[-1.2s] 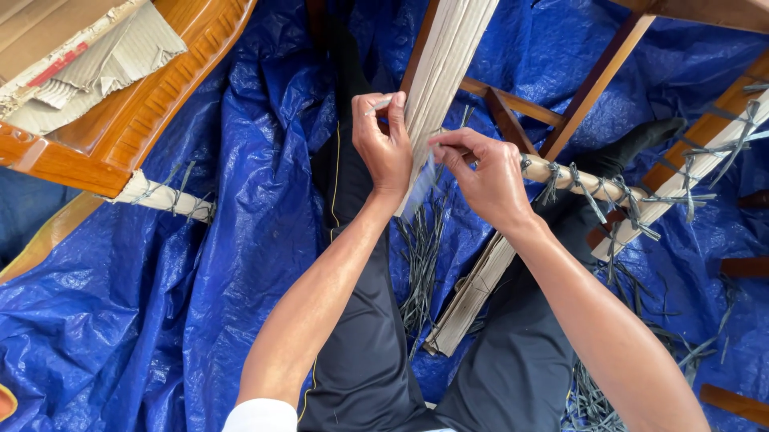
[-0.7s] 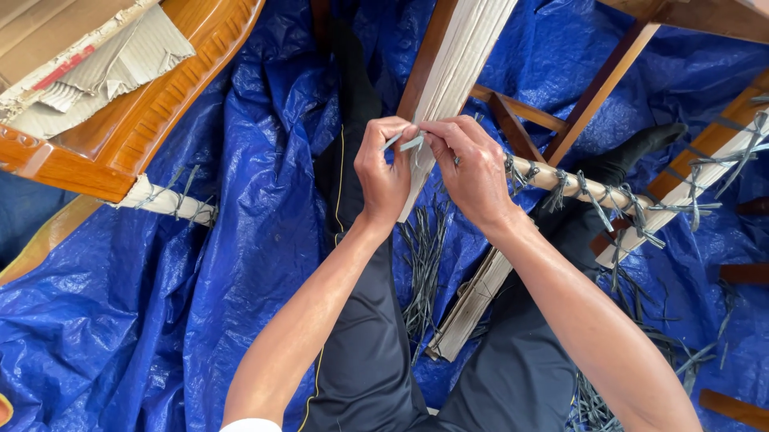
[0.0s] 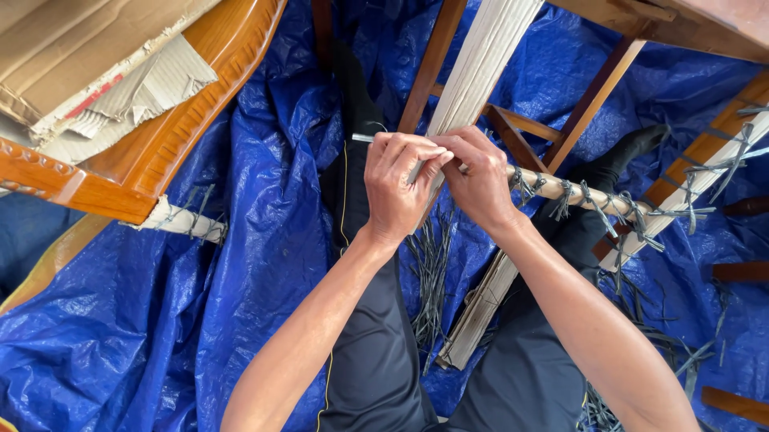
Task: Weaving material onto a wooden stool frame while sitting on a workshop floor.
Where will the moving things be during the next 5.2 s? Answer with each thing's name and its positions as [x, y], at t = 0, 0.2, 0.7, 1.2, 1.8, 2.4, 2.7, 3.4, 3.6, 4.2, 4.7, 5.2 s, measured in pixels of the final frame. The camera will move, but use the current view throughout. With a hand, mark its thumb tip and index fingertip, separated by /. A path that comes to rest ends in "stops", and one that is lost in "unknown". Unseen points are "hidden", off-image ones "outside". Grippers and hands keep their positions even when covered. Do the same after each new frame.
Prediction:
grey plastic tying strip: [435, 154] [431, 147] [437, 146] [440, 142] [434, 141] [433, 140] [431, 133] [436, 140] [440, 139] [439, 138] [440, 130] [436, 123]
left hand: [448, 152]/[435, 152] [424, 140]/[432, 131] [435, 152]/[429, 142] [441, 133]/[443, 153] [395, 124]/[401, 127] [395, 117]/[402, 124] [398, 109]/[405, 116] [392, 98]/[400, 109] [396, 96]/[404, 110] [398, 101]/[405, 111] [438, 127]/[437, 121] [434, 121]/[431, 118]
right hand: [435, 156]/[432, 141] [439, 148]/[440, 146] [448, 157]/[447, 146] [445, 154]/[450, 146] [449, 159]/[461, 158] [450, 153]/[463, 156] [454, 143]/[465, 146] [461, 136]/[466, 144] [467, 136]/[470, 139] [467, 144]/[471, 143] [448, 101]/[459, 103] [435, 138]/[440, 131]

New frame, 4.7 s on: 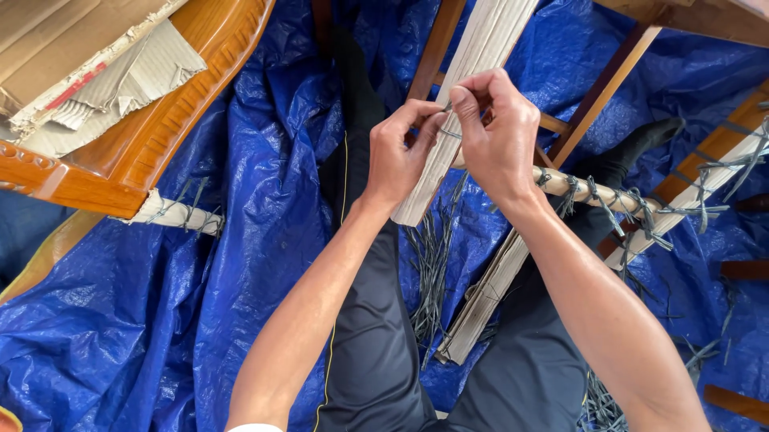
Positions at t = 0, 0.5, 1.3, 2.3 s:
grey plastic tying strip: [445, 120] [440, 113] [430, 120] [429, 115]
left hand: [442, 117]/[441, 110] [438, 111]/[435, 108] [406, 75]/[411, 84] [427, 126]/[422, 108]
right hand: [454, 89]/[465, 92] [439, 129]/[444, 121] [441, 124]/[445, 126] [434, 119]/[434, 120]

